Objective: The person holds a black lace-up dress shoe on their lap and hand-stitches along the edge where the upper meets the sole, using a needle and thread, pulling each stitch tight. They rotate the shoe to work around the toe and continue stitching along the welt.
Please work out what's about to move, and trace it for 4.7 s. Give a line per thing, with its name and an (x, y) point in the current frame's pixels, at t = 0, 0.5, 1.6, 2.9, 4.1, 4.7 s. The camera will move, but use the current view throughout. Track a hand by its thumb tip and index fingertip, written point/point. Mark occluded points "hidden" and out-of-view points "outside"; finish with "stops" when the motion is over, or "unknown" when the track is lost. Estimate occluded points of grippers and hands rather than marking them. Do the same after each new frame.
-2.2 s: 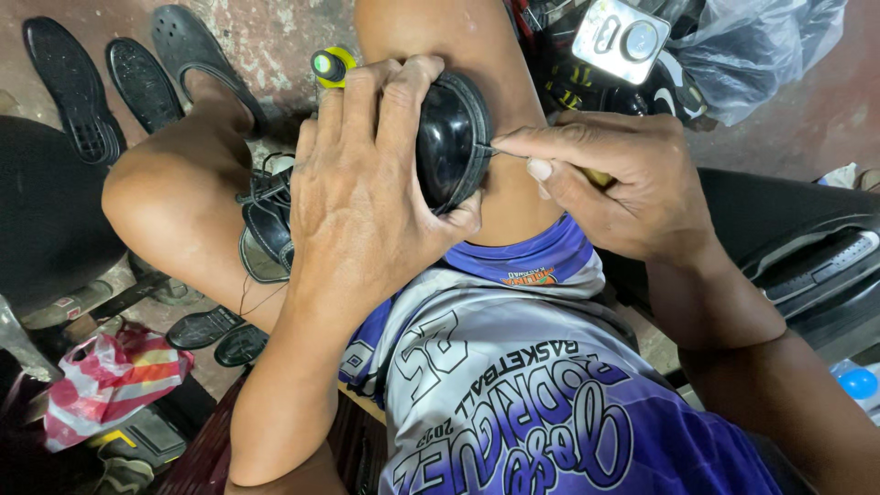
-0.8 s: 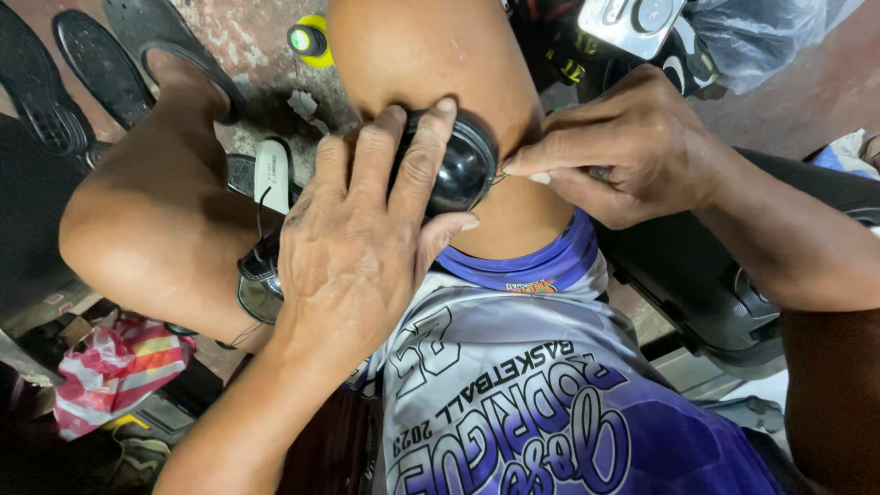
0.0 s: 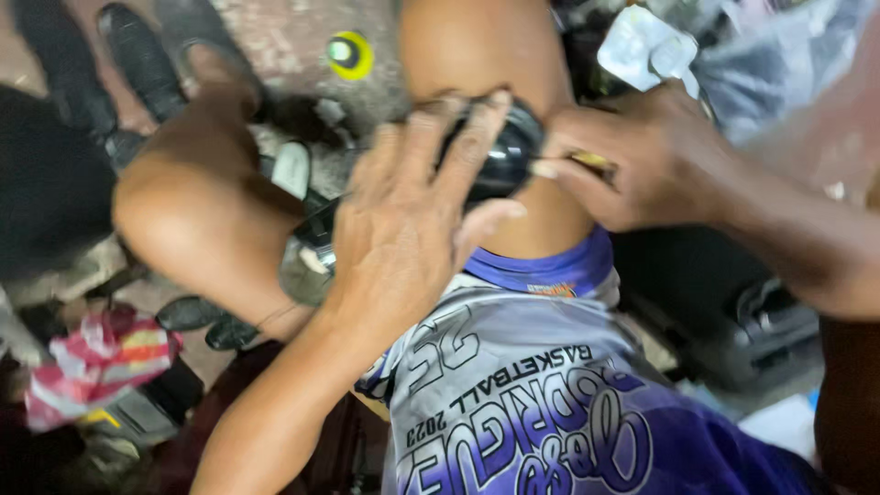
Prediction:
black lace-up dress shoe: (433, 186) (454, 177) (449, 201) (396, 215) (415, 202) (426, 186)
yellow-handled stitching awl: (584, 161) (623, 137) (592, 185) (600, 165) (557, 162) (566, 140)
black stitching thread: (272, 316) (311, 326) (203, 423) (230, 322) (256, 306) (252, 297)
left hand: (513, 209)/(488, 88) (301, 334)/(284, 322) (187, 418)/(221, 412) (309, 292)/(326, 290) (401, 250)/(403, 198) (421, 223)/(430, 205)
right hand: (555, 170)/(569, 157) (598, 149)/(609, 140) (590, 187)/(596, 184) (587, 176)/(593, 169) (536, 172)/(553, 160) (557, 152)/(566, 141)

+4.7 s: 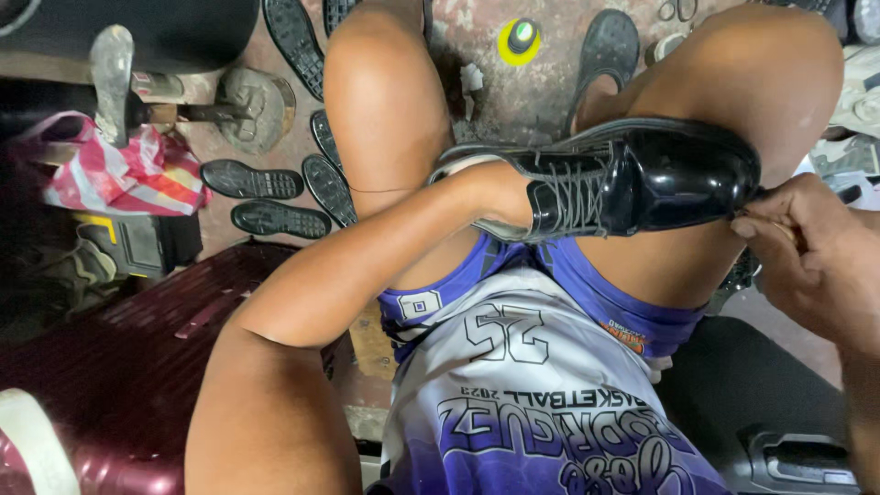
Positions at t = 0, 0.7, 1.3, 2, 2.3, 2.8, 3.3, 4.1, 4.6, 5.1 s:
black lace-up dress shoe: (605, 186) (576, 200) (558, 199) (700, 196) (702, 197) (720, 191) (701, 194) (636, 182) (646, 168) (720, 178)
yellow-handled stitching awl: (759, 217) (757, 237) (784, 236) (826, 283) hidden hidden hidden hidden hidden hidden
black stitching thread: (382, 191) (398, 205) (434, 206) (771, 266) (789, 295) (826, 263) (781, 277) (429, 207) (450, 214) (491, 193)
left hand: (574, 215)/(587, 204) (540, 227)/(554, 216) (522, 223)/(538, 212) (763, 290)/(796, 260) (789, 286)/(826, 278) (799, 297)/(846, 267) (780, 284)/(816, 268) (761, 265)/outside (777, 292)/outside (765, 303)/outside
right hand: (743, 223)/(758, 219) (725, 233)/(775, 236) (739, 245)/(819, 256) (802, 275)/(853, 297) (787, 313)/(788, 292) (824, 294)/(781, 286) (748, 321)/(761, 295) (800, 255)/(814, 241) outside (850, 326)/outside

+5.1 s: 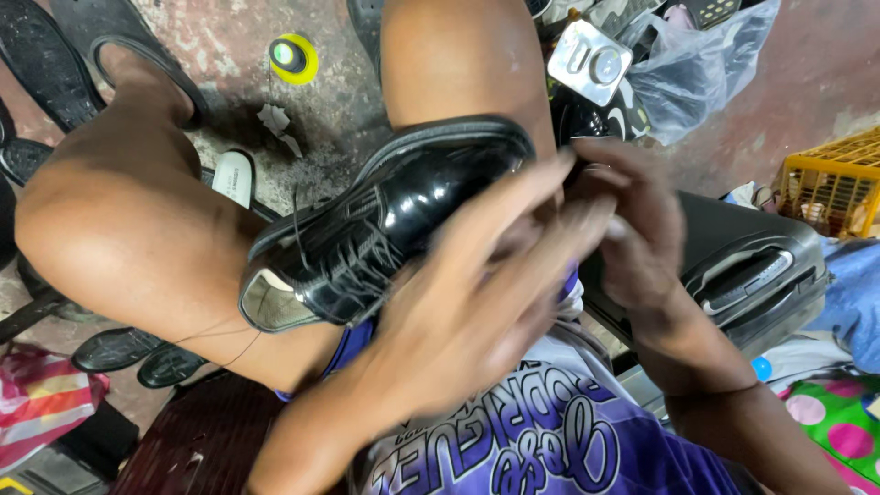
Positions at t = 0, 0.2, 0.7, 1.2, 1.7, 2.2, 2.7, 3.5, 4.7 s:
black lace-up dress shoe: (382, 220) (382, 220) (356, 234) (346, 237) (363, 235) (354, 236) (398, 218) (383, 218) (471, 187)
yellow-handled stitching awl: hidden (635, 200) (570, 165) (567, 166) (560, 185) (563, 169) (566, 205) (629, 209) (580, 130)
black stitching thread: (220, 341) (557, 165) (212, 358) (163, 390) (226, 321) (194, 354) (290, 305) (252, 323) hidden
left hand: (524, 275)/(551, 212) (287, 306)/(287, 282) (159, 363)/(183, 368) (203, 383)/(215, 375) (35, 402)/(50, 404) (294, 315)/(286, 284) (330, 291)/(325, 271) (322, 315)/(319, 288) (436, 222)/(395, 141)
right hand: (618, 229)/(612, 155) (637, 224)/(633, 128) (511, 189)/(555, 110) (503, 183)/(549, 104) (494, 212)/(531, 136) (501, 186)/(537, 103) (517, 245)/(553, 124) (585, 210)/(584, 219) (537, 125)/(539, 167)

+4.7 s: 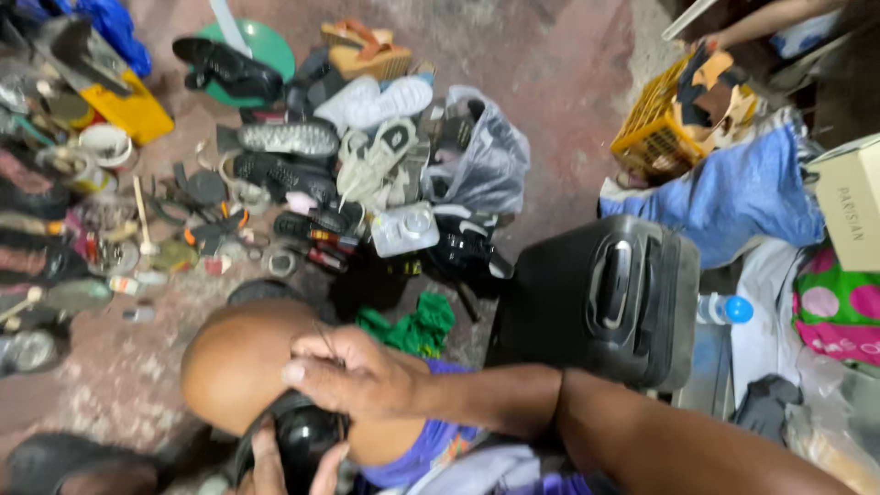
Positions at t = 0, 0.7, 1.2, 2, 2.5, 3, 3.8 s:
black lace-up dress shoe: (296, 440) outside outside outside outside (264, 488) (265, 464)
yellow-handled stitching awl: (331, 352) (348, 324) (415, 300) (302, 486) (329, 443) (351, 387) (365, 369)
black stitching thread: hidden outside (354, 364) (317, 411) stops
left hand: (343, 446)/(263, 422) outside (326, 441)/(224, 407) outside (324, 470)/(219, 448) (340, 423)/(262, 388) (344, 425)/(282, 374)
right hand: (290, 382)/(326, 393) (317, 334)/(335, 348) (396, 278)/(386, 289) (328, 462)/(280, 484) (367, 420)/(319, 435) (373, 381)/(340, 385) (373, 363)/(351, 369)

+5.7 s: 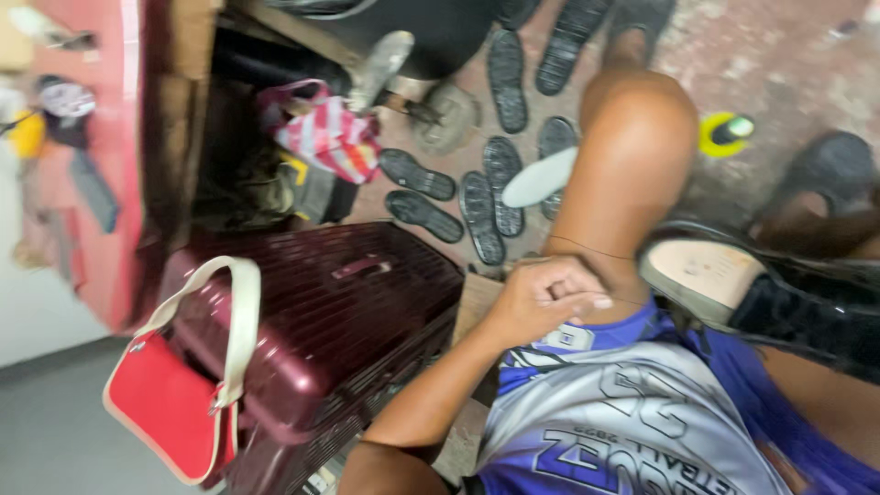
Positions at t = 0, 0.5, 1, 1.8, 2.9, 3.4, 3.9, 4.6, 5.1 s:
black lace-up dress shoe: hidden (730, 281) (842, 293) (758, 296) (765, 300) (762, 304) (755, 302) outside outside
black stitching thread: (591, 252) (560, 251) hidden hidden hidden outside outside outside outside
left hand: (601, 302)/(595, 298) (708, 293)/(716, 286) (731, 305)/(707, 303) (703, 324)/(741, 295) (692, 319)/(726, 297) (697, 314)/(724, 299) (695, 310)/(715, 301) (818, 317)/(801, 303) outside

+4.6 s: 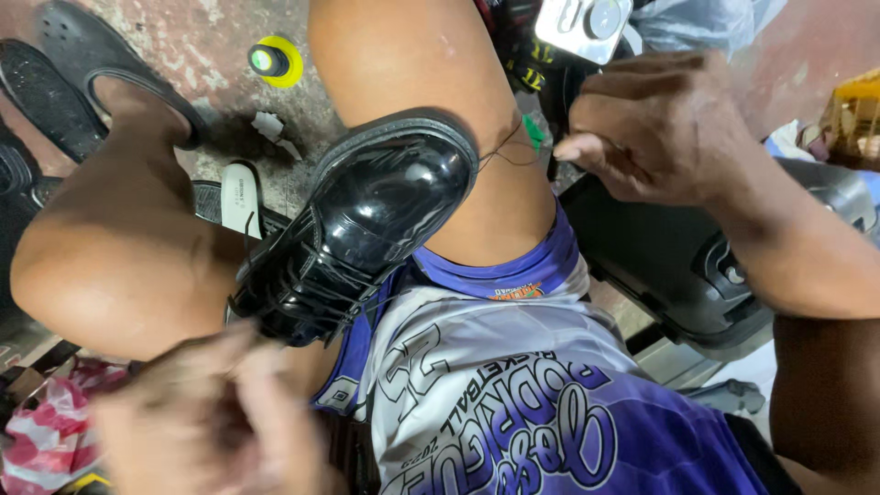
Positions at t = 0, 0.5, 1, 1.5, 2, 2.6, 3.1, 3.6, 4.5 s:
black lace-up dress shoe: (355, 227) (335, 241) (331, 227) (349, 215) (324, 234) (363, 183) (361, 170) (359, 157) (353, 201)
yellow-handled stitching awl: (575, 146) hidden hidden hidden hidden hidden hidden hidden (550, 159)
black stitching thread: (506, 148) (524, 181) (359, 285) (211, 378) (204, 387) (220, 356) (117, 487) (227, 318) (484, 127)
left hand: (261, 330)/(259, 316) (506, 201)/(513, 181) (481, 222)/(521, 153) (476, 206)/(511, 153) (509, 226)/(490, 150) (297, 364)/(266, 359) (166, 416)/(182, 378) (111, 405)/(92, 418) (294, 277)/(285, 311)
right hand: (554, 150)/(607, 133) (527, 223)/(557, 177) (587, 184)/(587, 178) (560, 35)/outside (565, 151)/(563, 120) (419, 217)/(425, 121) unknown

